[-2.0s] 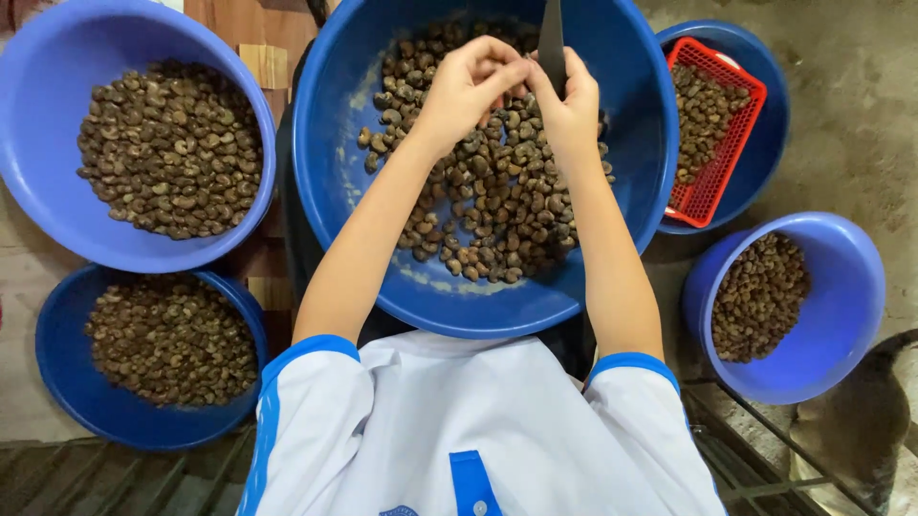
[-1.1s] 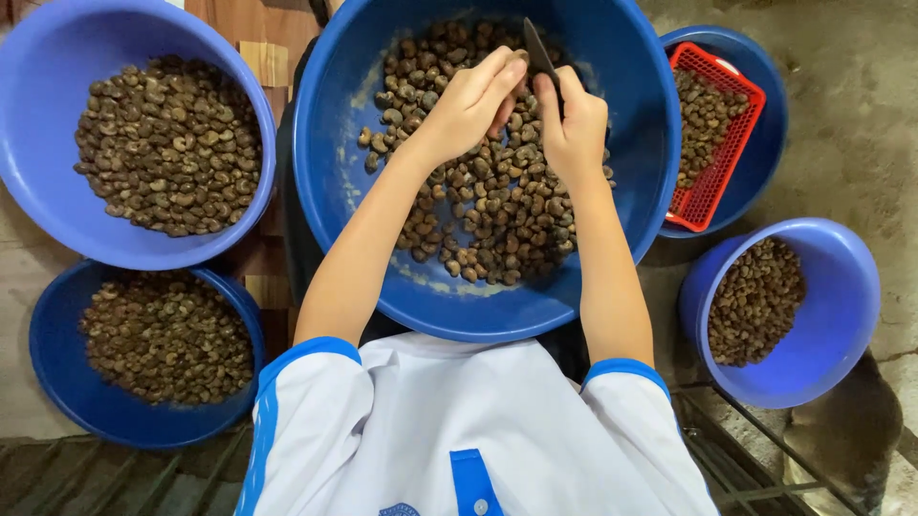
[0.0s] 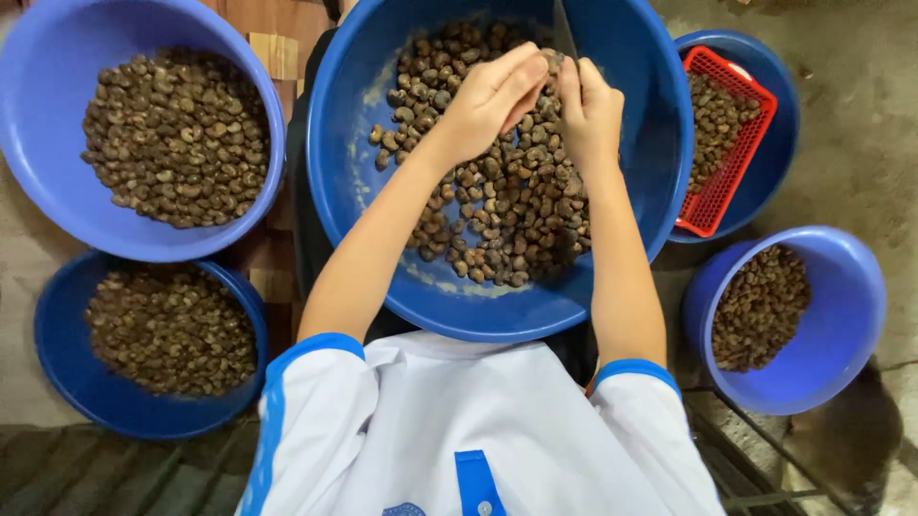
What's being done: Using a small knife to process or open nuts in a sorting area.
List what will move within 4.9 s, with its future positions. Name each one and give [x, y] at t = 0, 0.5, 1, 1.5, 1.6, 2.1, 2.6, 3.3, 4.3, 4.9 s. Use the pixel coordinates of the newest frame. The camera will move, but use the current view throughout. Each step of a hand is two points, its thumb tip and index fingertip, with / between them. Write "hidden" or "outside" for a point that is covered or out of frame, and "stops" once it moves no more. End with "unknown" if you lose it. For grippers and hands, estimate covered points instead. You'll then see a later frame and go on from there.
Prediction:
small knife: [564, 36] [544, 40] [585, 46] [556, 67] [576, 58] [555, 52] [806, 88] [670, 72] [597, 59] [590, 47]
brown cashew nut: [549, 60] [524, 37] [543, 72] [527, 59] [528, 62] [534, 67] hidden hidden hidden hidden
left hand: [529, 61]/[537, 89] [527, 52]/[535, 69] [535, 83]/[530, 103] [534, 75]/[548, 83] [535, 79]/[543, 85] [535, 83]/[530, 85] [557, 197]/[560, 189] [544, 87]/[529, 98] [548, 65]/[550, 34] [543, 70]/[550, 45]
right hand: [564, 65]/[559, 95] [553, 67]/[552, 92] [564, 68]/[559, 75] [541, 86]/[547, 75] [553, 78]/[558, 72] [565, 70]/[568, 90] [773, 69]/[794, 70] [647, 51]/[672, 29] [577, 72]/[579, 64] [587, 69]/[580, 75]

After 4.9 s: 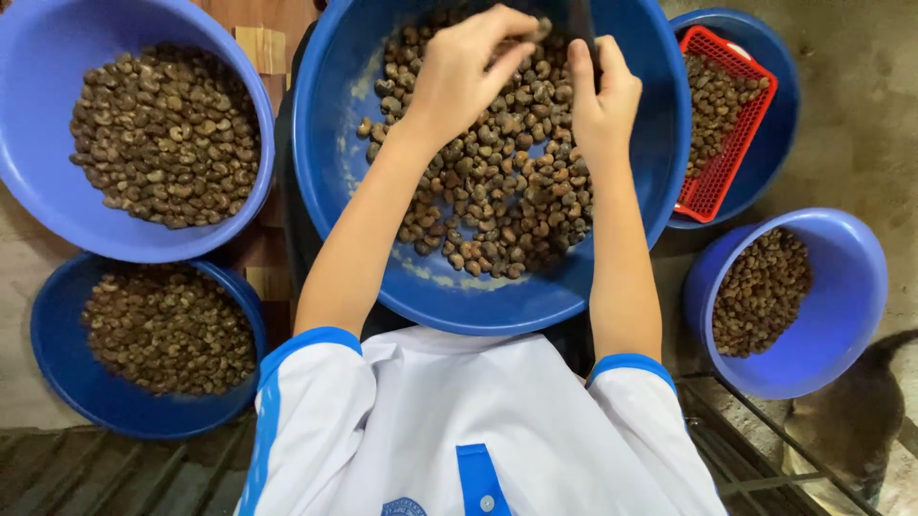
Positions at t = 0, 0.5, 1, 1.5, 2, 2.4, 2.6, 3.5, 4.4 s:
small knife: [581, 22] [600, 33] [560, 18] [566, 32] [570, 30] [581, 39] [591, 48] [585, 38] [554, 33]
brown cashew nut: [539, 27] [560, 55] [521, 5] [532, 72] [545, 36] [557, 65] [556, 66] [552, 67] [534, 15]
left hand: [532, 48]/[538, 21] [533, 59]/[557, 66] [507, 30]/[522, 44] [528, 79]/[523, 63] [540, 56]/[544, 31] [554, 77]/[553, 57] [554, 84]/[555, 60] [552, 81]/[548, 72] [523, 38]/[538, 28]
right hand: [578, 46]/[571, 52] [569, 63]/[564, 48] [563, 52]/[567, 62] [550, 60]/[548, 74] [578, 50]/[566, 64] [571, 51]/[568, 51] [560, 60]/[564, 50] [560, 63]/[557, 64] [562, 54]/[568, 71]

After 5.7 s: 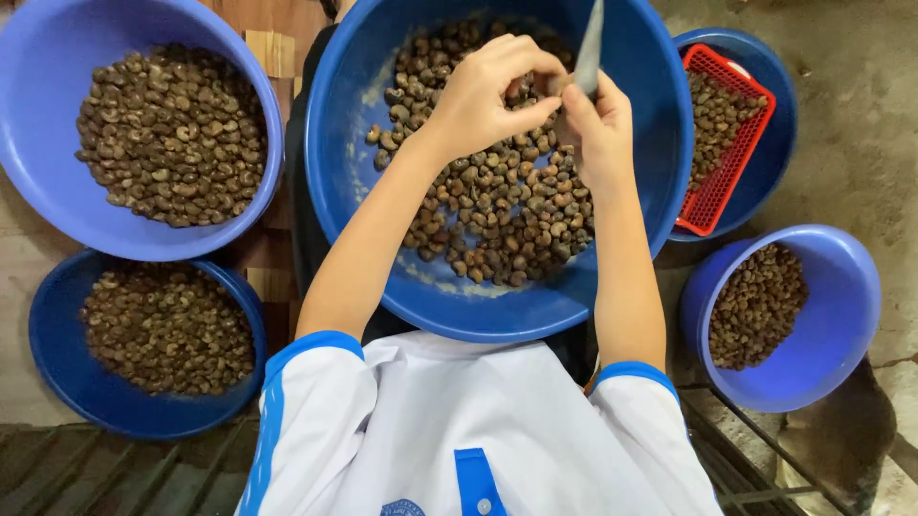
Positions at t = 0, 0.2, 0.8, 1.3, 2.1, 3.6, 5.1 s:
small knife: [590, 50] [600, 54] [552, 74] [550, 38] [790, 69] [616, 56] [583, 38]
brown cashew nut: [556, 86] [561, 71] [532, 74] [532, 51] hidden hidden hidden
brown cashew nut: hidden hidden hidden hidden hidden [576, 73] [547, 28]
left hand: [555, 99]/[559, 78] [566, 93]/[574, 63] [541, 89]/[527, 83] [533, 58]/[531, 57] [569, 209]/[577, 151] [567, 86]/[577, 90] [541, 46]/[543, 25]
right hand: [569, 90]/[564, 83] [579, 87]/[569, 85] [563, 88]/[568, 92] [559, 62]/[560, 83] [769, 57]/[792, 54] [590, 72]/[586, 64] [586, 68]/[595, 91]

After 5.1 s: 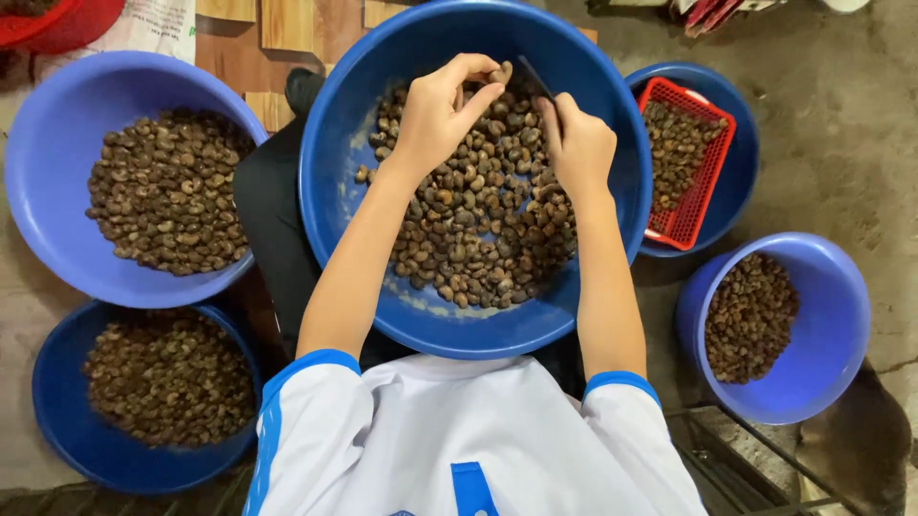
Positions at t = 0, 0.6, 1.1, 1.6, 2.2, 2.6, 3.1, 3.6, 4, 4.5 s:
small knife: [536, 79] [551, 79] [535, 84] [555, 86] [678, 85] [614, 81] [595, 78] [587, 75] [534, 88] [535, 86]
brown cashew nut: [501, 73] [526, 109] [517, 113] hidden hidden hidden hidden hidden hidden hidden
brown cashew nut: hidden hidden hidden hidden hidden hidden hidden [539, 109] [508, 90] [512, 91]
left hand: [497, 88]/[497, 71] [526, 123]/[529, 103] [513, 118]/[513, 110] [530, 142]/[525, 137] [538, 192]/[540, 182] [546, 201]/[540, 185] [541, 137]/[534, 121] [536, 131]/[542, 103] [506, 99]/[514, 94] [505, 101]/[517, 101]
right hand: [542, 104]/[553, 123] [544, 108]/[527, 121] [542, 108]/[552, 124] [533, 118]/[542, 111] [659, 83]/[659, 86] [597, 85]/[598, 96] [574, 96]/[575, 103] [552, 115]/[563, 111] [545, 113]/[543, 123] [546, 112]/[549, 128]

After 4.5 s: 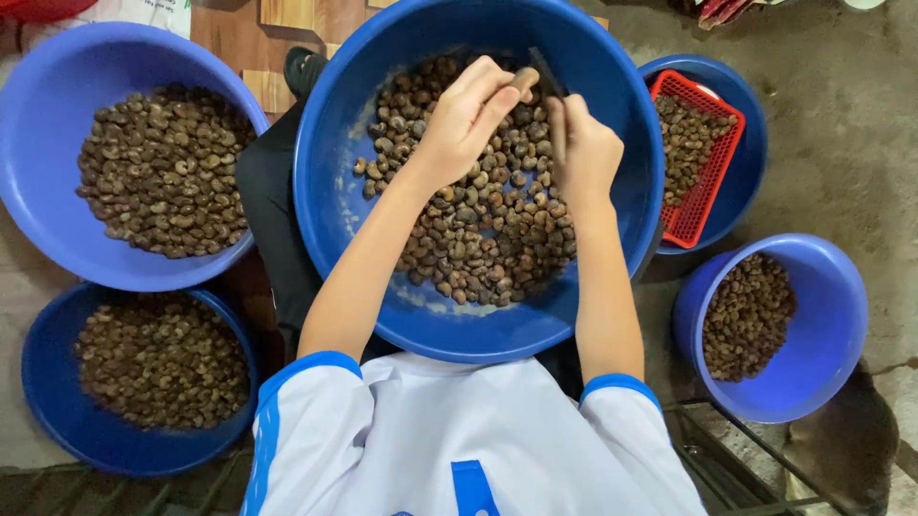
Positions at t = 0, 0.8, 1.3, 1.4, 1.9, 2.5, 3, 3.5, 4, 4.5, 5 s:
small knife: [546, 75] [548, 89] [566, 84] [570, 85] [548, 108] [738, 89] [545, 121] [532, 105] [549, 78] [522, 91] [561, 79]
brown cashew nut: [524, 80] [501, 74] [536, 125] [540, 119] [523, 93] hidden hidden hidden hidden hidden hidden
brown cashew nut: hidden hidden hidden hidden hidden hidden hidden hidden [518, 106] [498, 79] [532, 116]
left hand: [516, 91]/[528, 90] [502, 96]/[499, 69] [529, 137]/[535, 111] [537, 134]/[540, 107] [518, 101]/[512, 89] [523, 121]/[510, 81] [476, 170]/[450, 177] [496, 137]/[488, 126] [520, 116]/[519, 105] [497, 93]/[498, 79] [526, 139]/[524, 118]
right hand: [556, 102]/[559, 120] [547, 112]/[552, 123] [551, 118]/[538, 113] [561, 115]/[538, 112] [546, 107]/[550, 120] [692, 80]/[709, 78] [554, 151]/[559, 133] [527, 136]/[536, 134] [534, 107]/[535, 110] [529, 117]/[537, 128] [545, 115]/[537, 114]

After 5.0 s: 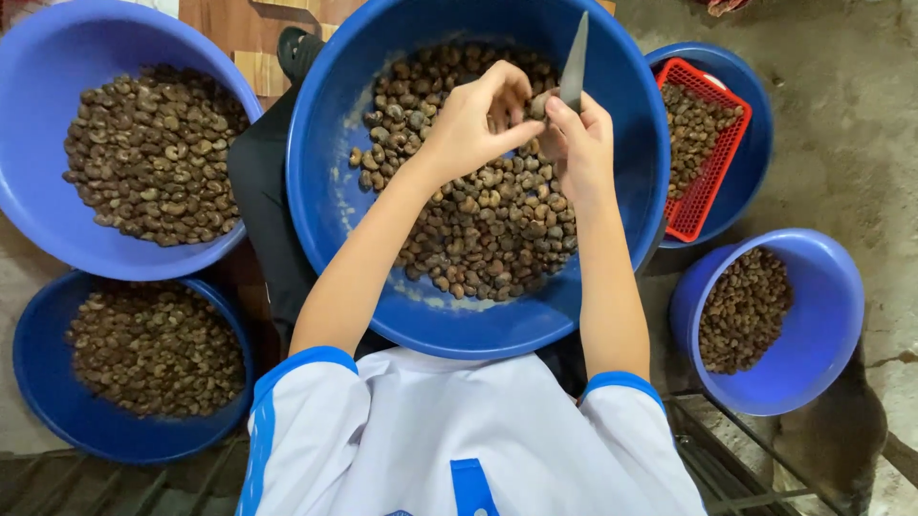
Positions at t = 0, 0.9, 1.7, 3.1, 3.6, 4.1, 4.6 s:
small knife: [574, 66] [541, 76] [571, 72] [724, 77] [705, 66] [565, 83] [588, 79]
brown cashew nut: [542, 105] [530, 96] [524, 96] hidden hidden hidden hidden
left hand: [535, 130]/[534, 108] [523, 109]/[526, 101] [534, 108]/[517, 106] [563, 214]/[563, 156] [531, 231]/[520, 233] [534, 132]/[540, 106] [541, 106]/[545, 136]
right hand: [556, 104]/[547, 103] [546, 105]/[547, 122] [568, 97]/[559, 111] [695, 64]/[720, 61] [681, 61]/[682, 65] [549, 110]/[546, 109] [554, 114]/[557, 107]

